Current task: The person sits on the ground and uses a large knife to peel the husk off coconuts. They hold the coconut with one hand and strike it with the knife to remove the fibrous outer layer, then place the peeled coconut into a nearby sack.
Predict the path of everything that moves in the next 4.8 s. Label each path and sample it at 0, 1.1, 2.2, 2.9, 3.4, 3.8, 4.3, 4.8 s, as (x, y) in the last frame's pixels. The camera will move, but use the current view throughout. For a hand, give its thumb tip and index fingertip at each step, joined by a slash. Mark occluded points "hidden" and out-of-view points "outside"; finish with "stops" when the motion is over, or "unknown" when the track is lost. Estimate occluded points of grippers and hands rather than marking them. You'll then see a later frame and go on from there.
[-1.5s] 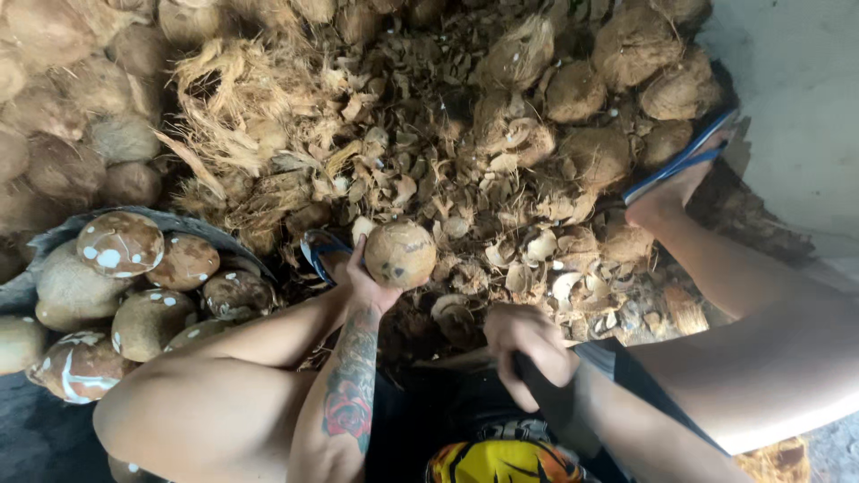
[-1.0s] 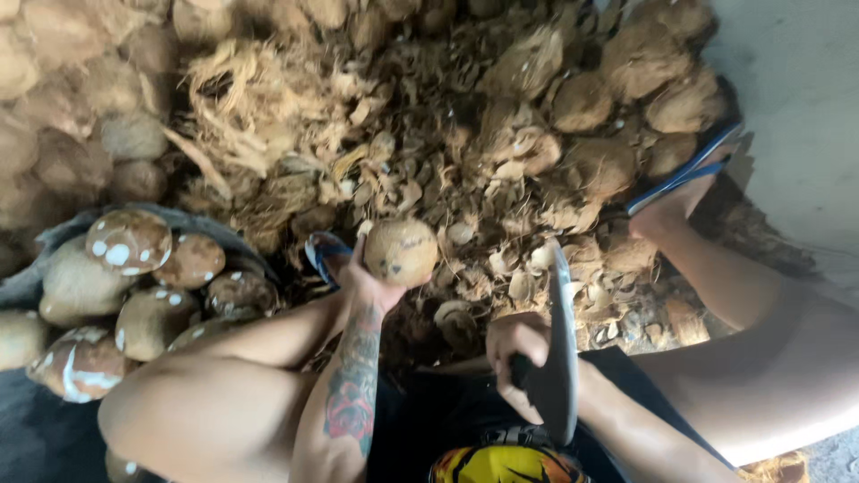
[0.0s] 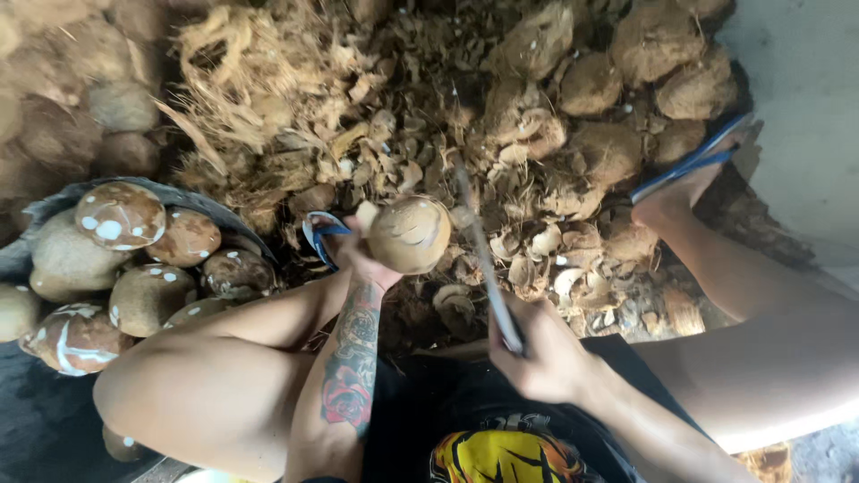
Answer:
round brown coconut: (409, 235) (413, 216) (410, 218) (411, 232) (416, 237) (413, 224) (415, 240) (401, 236)
large curved knife with black handle: (489, 275) (496, 256) (488, 259) (589, 371) (576, 339) (488, 256) (484, 278) (505, 288)
left hand: (352, 210)/(396, 194) (382, 207)/(392, 198) (377, 201)/(391, 192) (377, 208)/(396, 203) (381, 211)/(404, 212) (372, 206)/(394, 203) (375, 212)/(394, 207) (358, 213)/(381, 204)
right hand: (490, 336)/(496, 332) (488, 314)/(496, 343) (483, 326)/(490, 332) (485, 332)/(494, 324) (501, 337)/(503, 333) (489, 310)/(500, 325) (482, 321)/(495, 345) (498, 322)/(500, 329)

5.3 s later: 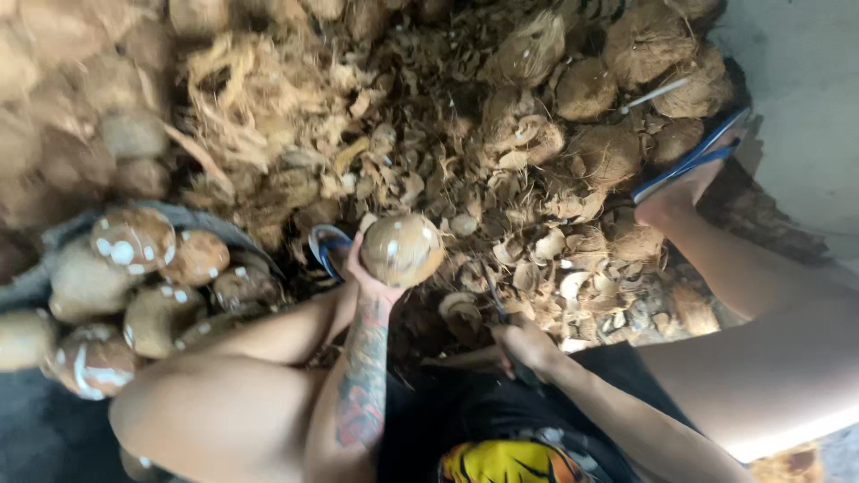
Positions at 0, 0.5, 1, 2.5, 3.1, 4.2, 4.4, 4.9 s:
round brown coconut: (401, 250) (414, 254) (414, 247) (416, 236) (415, 242) (415, 247) (409, 240) (410, 238)
large curved knife with black handle: (499, 311) (489, 311) (473, 282) (519, 278) (549, 285) (576, 286) (475, 291) (468, 280)
left hand: (358, 234)/(378, 223) (375, 231)/(389, 228) (382, 223)/(398, 221) (386, 215)/(405, 211) (382, 215)/(414, 223) (384, 221)/(401, 226) (373, 224)/(390, 223) (381, 216)/(399, 222)
right hand: (488, 335)/(499, 361) (482, 343)/(499, 363) (490, 336)/(493, 326) (495, 323)/(500, 327) (497, 328)/(498, 332) (506, 326)/(509, 330) (474, 327)/(479, 321) (471, 322)/(480, 295)

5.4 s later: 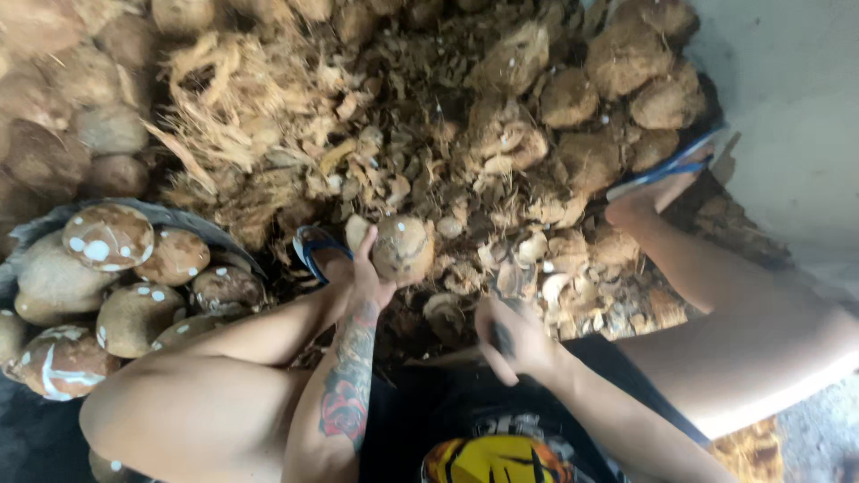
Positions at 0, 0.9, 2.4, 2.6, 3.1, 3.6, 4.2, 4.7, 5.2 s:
round brown coconut: (401, 250) (395, 243) (394, 248) (404, 256) (390, 267) (393, 257) (409, 269) (406, 264) (395, 245)
large curved knife with black handle: (507, 309) (473, 294) (445, 294) (455, 295) (473, 292) (489, 312) (493, 305) (495, 312) (469, 307)
left hand: (371, 226)/(390, 234) (351, 226)/(382, 217) (376, 230)/(383, 226) (372, 232)/(387, 228) (357, 228)/(381, 225) (355, 228)/(368, 223) (383, 246)/(399, 239) (378, 238)/(390, 231) (381, 236)/(378, 225)
right hand: (467, 330)/(471, 323) (473, 360)/(485, 379) (464, 349)/(469, 333) (467, 355)/(485, 365) (479, 341)/(492, 354) (481, 341)/(485, 351) (505, 354)/(516, 368) (481, 335)/(495, 358) (462, 344)/(468, 349)

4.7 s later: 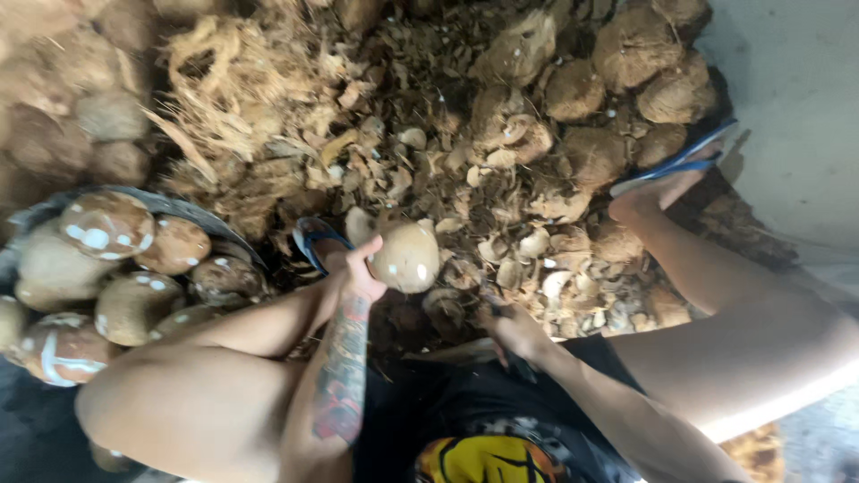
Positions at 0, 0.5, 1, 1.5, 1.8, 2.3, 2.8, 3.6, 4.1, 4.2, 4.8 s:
round brown coconut: (405, 256) (394, 237) (400, 246) (408, 228) (413, 236) (397, 234) (404, 246) (391, 230) (401, 243) (400, 235) (399, 244)
large curved knife with black handle: (494, 306) (467, 302) (575, 378) (445, 308) (451, 309) (457, 277) (463, 294) (469, 262) (473, 278) (481, 267) (488, 277)
left hand: (377, 231)/(389, 223) (379, 229)/(377, 217) (393, 231)/(386, 228) (395, 236)/(391, 205) (401, 239)/(400, 207) (385, 226)/(388, 209) (402, 223)/(388, 227) (353, 215)/(373, 206) (364, 219)/(382, 214) (364, 210)/(382, 208) (349, 223)/(391, 204)
right hand: (480, 329)/(494, 352) (460, 338)/(467, 344) (471, 335)/(476, 336) (441, 364)/(455, 369) (449, 363)/(460, 351) (454, 334)/(460, 336) (457, 330)/(472, 356) (468, 323)/(487, 352) (475, 329)/(482, 345) stops

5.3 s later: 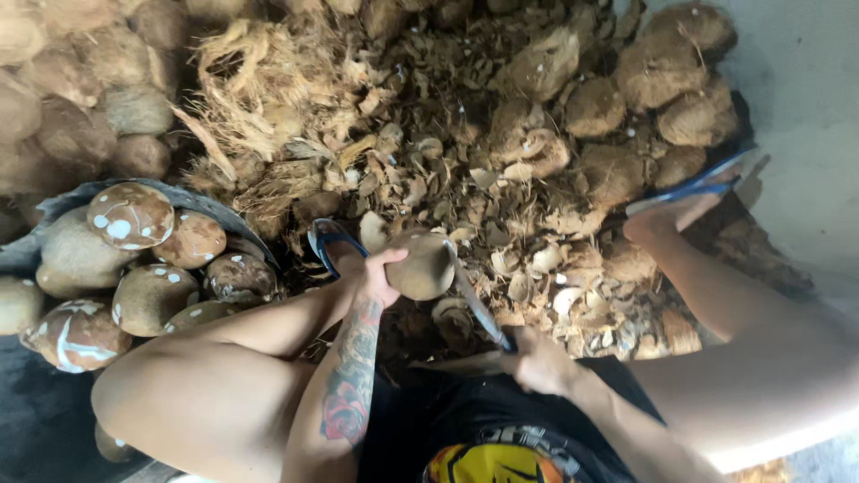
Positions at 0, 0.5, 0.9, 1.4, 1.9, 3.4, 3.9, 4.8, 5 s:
round brown coconut: (420, 264) (406, 249) (424, 252) (404, 245) (415, 247) (427, 245) (425, 242) (412, 255) (416, 259)
large curved knife with black handle: (479, 309) (515, 354) (482, 282) (459, 292) (464, 369) (476, 276) (510, 248) (489, 242) (486, 241)
left hand: (406, 247)/(416, 237) (383, 235)/(393, 225) (386, 224)/(411, 219) (375, 221)/(391, 216) (399, 208)/(402, 218) (402, 217)/(407, 223) (384, 208)/(426, 199) (379, 233)/(409, 228) (383, 233)/(408, 226)
right hand: (504, 351)/(498, 344) (495, 353)/(504, 359) (483, 336)/(484, 336) (484, 335)/(478, 324) (473, 347)/(477, 329) (491, 329)/(496, 307) (493, 284)/(508, 266) (482, 276)/(491, 260) (484, 266)/(491, 251)

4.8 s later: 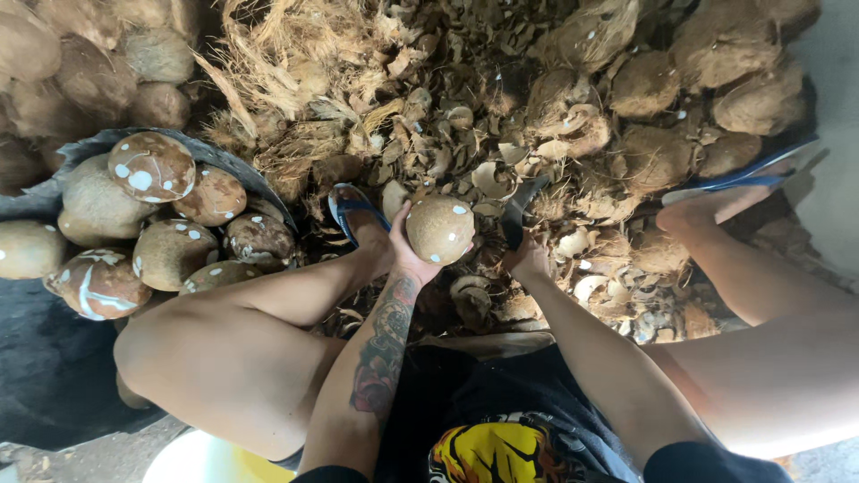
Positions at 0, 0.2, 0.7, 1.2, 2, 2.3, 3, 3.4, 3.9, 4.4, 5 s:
round brown coconut: (440, 229) (444, 234) (473, 230) (485, 205) (56, 325) (74, 391) (157, 384) (138, 398) hidden hidden hidden
left hand: (407, 203)/(438, 200) (411, 203)/(437, 198) (433, 174)/(461, 164) (351, 141)/(462, 107) outside/(85, 244) outside/(93, 342) (11, 412)/(141, 364) outside/(60, 299) (296, 9)/(410, 50) (458, 98)/(471, 133) (468, 127)/(468, 148)
right hand: (505, 256)/(515, 240) (509, 246)/(517, 231) (487, 208)/(480, 179) (523, 151)/(516, 89) (107, 238)/(119, 210) (108, 321)/(127, 301) (206, 339)/(206, 318) (169, 252)/(154, 246) (629, 71)/(605, 83) (591, 204)/(591, 196) (537, 240)/(572, 195)

